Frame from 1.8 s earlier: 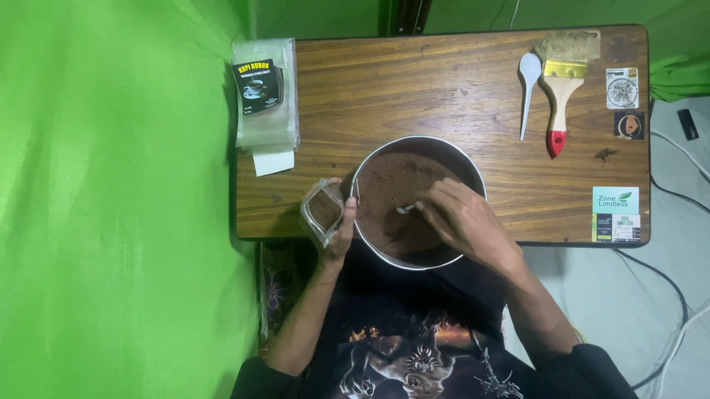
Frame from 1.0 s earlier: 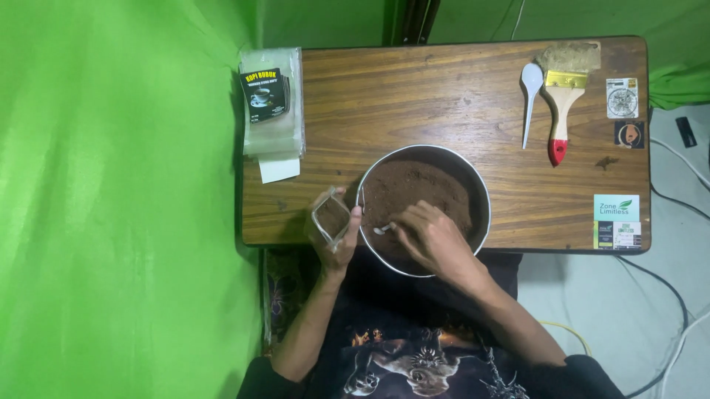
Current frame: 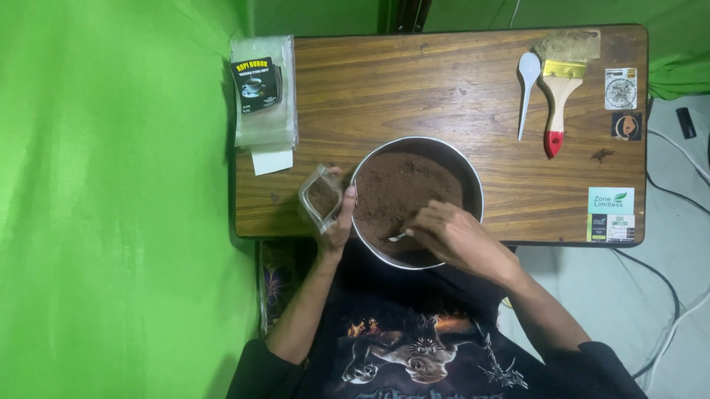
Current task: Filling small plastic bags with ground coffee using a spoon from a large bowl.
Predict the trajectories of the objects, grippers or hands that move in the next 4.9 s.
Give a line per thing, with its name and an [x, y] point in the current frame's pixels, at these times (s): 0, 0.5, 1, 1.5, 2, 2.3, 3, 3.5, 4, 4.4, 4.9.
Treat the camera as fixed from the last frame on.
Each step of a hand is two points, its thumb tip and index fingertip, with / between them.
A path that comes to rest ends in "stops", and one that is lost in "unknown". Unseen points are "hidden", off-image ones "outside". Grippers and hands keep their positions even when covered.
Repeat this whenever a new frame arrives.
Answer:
small clear plastic bag of ground coffee: [322, 197] [322, 206] [317, 211] [326, 211] [327, 215] [327, 206] [329, 216] stops
small clear plastic spoon: [401, 236] [399, 246] [389, 240] [381, 236] [381, 234] [374, 225] [383, 220] [390, 228] [393, 238] [403, 234] [401, 246]
left hand: [354, 186]/[332, 172] [354, 191]/[330, 176] [353, 193]/[328, 177] [358, 197]/[332, 182] [359, 198]/[334, 184] [357, 198]/[333, 184] [359, 200]/[331, 187] stops
right hand: [418, 224]/[418, 229] [415, 233]/[419, 237] [407, 234]/[410, 239] [392, 234]/[398, 232] [387, 234]/[399, 235] [389, 220]/[402, 226] [399, 213]/[409, 221] [407, 220]/[415, 228] [411, 229]/[417, 237] [421, 223]/[428, 231] [416, 232]/[419, 236]

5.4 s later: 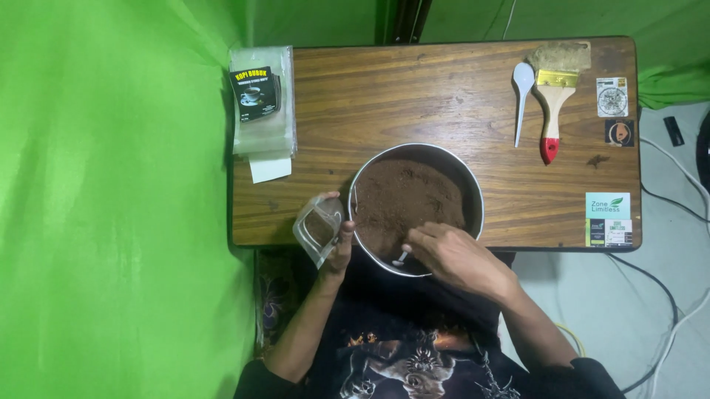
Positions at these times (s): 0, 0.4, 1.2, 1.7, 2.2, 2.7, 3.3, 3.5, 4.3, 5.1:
small clear plastic bag of ground coffee: [318, 227] [320, 214] [323, 216] [319, 216] [322, 223] [320, 228] [325, 216] [325, 225] [319, 221] [324, 213]
small clear plastic spoon: [402, 257] [404, 247] [400, 234] [392, 244] [394, 256] [390, 250] [393, 239] [383, 248] [381, 244] [402, 249]
left hand: [357, 220]/[328, 196] [353, 205]/[328, 190] [355, 206]/[330, 191] [350, 205]/[324, 193] [355, 203]/[328, 189] [355, 207]/[327, 193] [356, 202]/[330, 186] [359, 205]/[332, 191] [354, 215]/[325, 188] [357, 210]/[328, 187]
right hand: [416, 242]/[415, 241] [419, 236]/[420, 238] [420, 224]/[425, 233] [411, 237]/[416, 246] [408, 244]/[407, 248] [405, 246]/[400, 247] [411, 228]/[415, 238] [396, 238]/[398, 245] [396, 234]/[401, 242] [418, 238]/[418, 244]

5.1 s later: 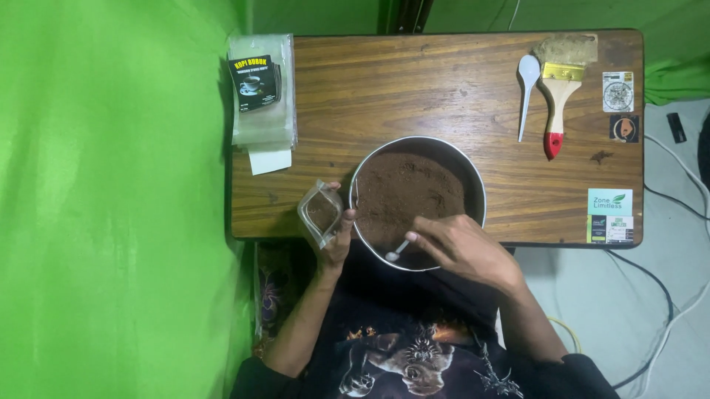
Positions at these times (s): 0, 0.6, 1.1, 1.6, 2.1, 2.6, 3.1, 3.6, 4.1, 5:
small clear plastic spoon: [399, 249] [393, 249] [385, 239] [390, 241] [397, 251] [406, 256] [393, 247] [383, 239] [388, 250] [422, 238]
right hand: [416, 238]/[416, 244] [405, 239]/[403, 245] [404, 230]/[405, 235] [408, 230]/[405, 232] [410, 238]/[398, 231] [417, 248]/[405, 240] [408, 238]/[395, 228] [399, 227]/[393, 227] [406, 240]/[396, 236] [443, 226]/[431, 224]

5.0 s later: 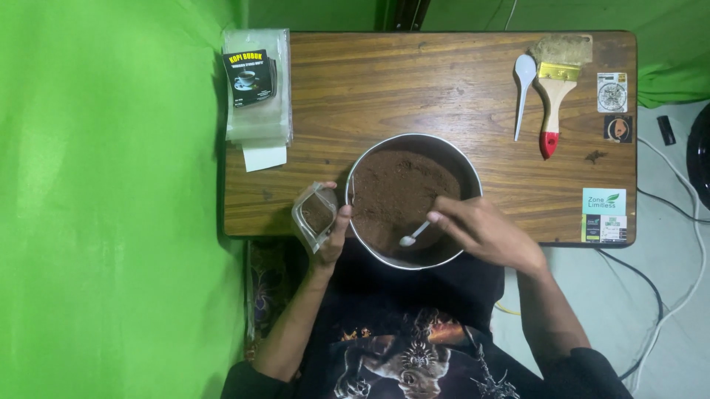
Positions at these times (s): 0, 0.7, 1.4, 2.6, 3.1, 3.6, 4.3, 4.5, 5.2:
small clear plastic spoon: [417, 233] [407, 239] [422, 252] [450, 215] [442, 210] [441, 206] [441, 200] [443, 200] [424, 201]
left hand: [351, 204]/[323, 184] [354, 203]/[326, 184] [355, 201]/[332, 183] [354, 202]/[329, 183] [353, 201]/[328, 183] [356, 203]/[329, 183] [355, 219]/[328, 179] [356, 218]/[319, 177] [357, 232]/[318, 181]
right hand: [439, 220]/[426, 218] [422, 229]/[410, 221] [436, 246]/[438, 248] [462, 198]/[457, 200] [456, 193]/[450, 194] [451, 188]/[444, 188] [460, 188]/[452, 189] [460, 191]/[451, 190] [440, 196]/[434, 195]

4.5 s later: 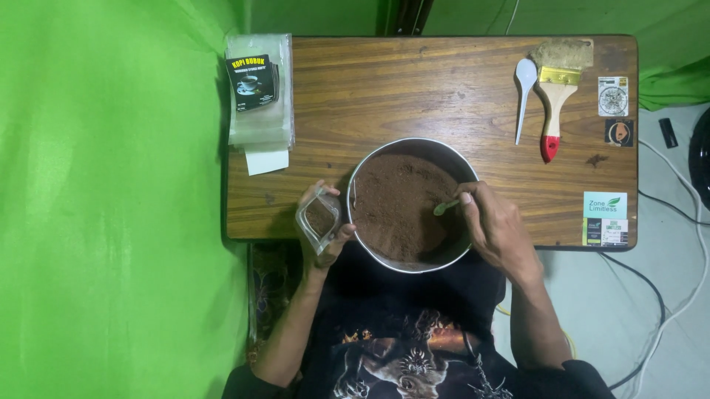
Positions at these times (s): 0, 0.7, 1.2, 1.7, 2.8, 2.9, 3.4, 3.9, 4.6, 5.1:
small clear plastic bag of ground coffee: [319, 219] [315, 218] [340, 211] [370, 213] [335, 209] [349, 209] [379, 218] [358, 217] [368, 216] [385, 223]
small clear plastic spoon: [447, 205] [428, 205] [437, 202] [456, 195] [429, 211] [431, 212] [452, 197] [453, 193] [444, 199] [405, 222]
left hand: [361, 222]/[325, 181] [361, 236]/[323, 185] [372, 218]/[332, 183] [382, 227]/[358, 185] [371, 215]/[330, 185] [377, 215]/[338, 181] [385, 236]/[369, 187] [384, 225]/[349, 187] [385, 224]/[359, 186] [392, 236]/[375, 192]
right hand: [464, 197]/[455, 195] [444, 201]/[439, 200] [461, 192]/[448, 192] [496, 182]/[476, 181] [448, 202]/[441, 203] [450, 202]/[441, 204] [487, 188]/[468, 186] [485, 188]/[470, 185] [475, 190]/[459, 191] [433, 220]/[420, 216]

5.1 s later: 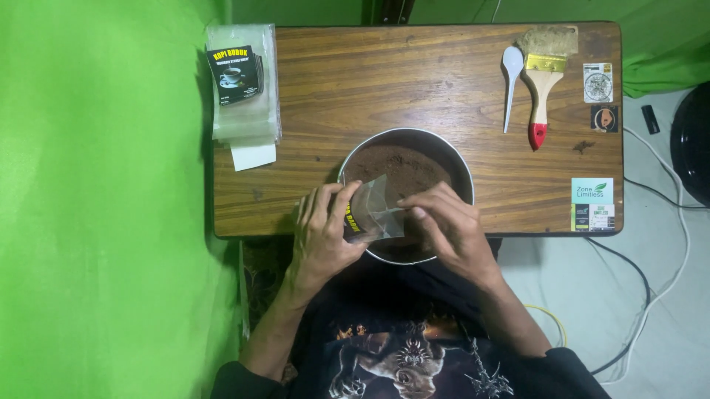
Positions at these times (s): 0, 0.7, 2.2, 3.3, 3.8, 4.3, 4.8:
small clear plastic bag of ground coffee: [371, 213] [313, 207] [320, 223] [310, 214] [306, 208] [308, 211] [315, 202]
small clear plastic spoon: [390, 211] [440, 199] [435, 182] [424, 187] [425, 182] [421, 183] [417, 185]
left hand: [378, 226]/[359, 181] [346, 216]/[318, 176] [359, 225]/[325, 185] [336, 215]/[309, 183] [337, 211]/[308, 180] [340, 208]/[308, 185] [347, 206]/[310, 178]
right hand: [419, 208]/[405, 205] [461, 188]/[453, 190] [470, 178]/[454, 175] [453, 182]/[439, 178] [452, 180]/[439, 177] [450, 179]/[436, 177] [447, 180]/[433, 178]

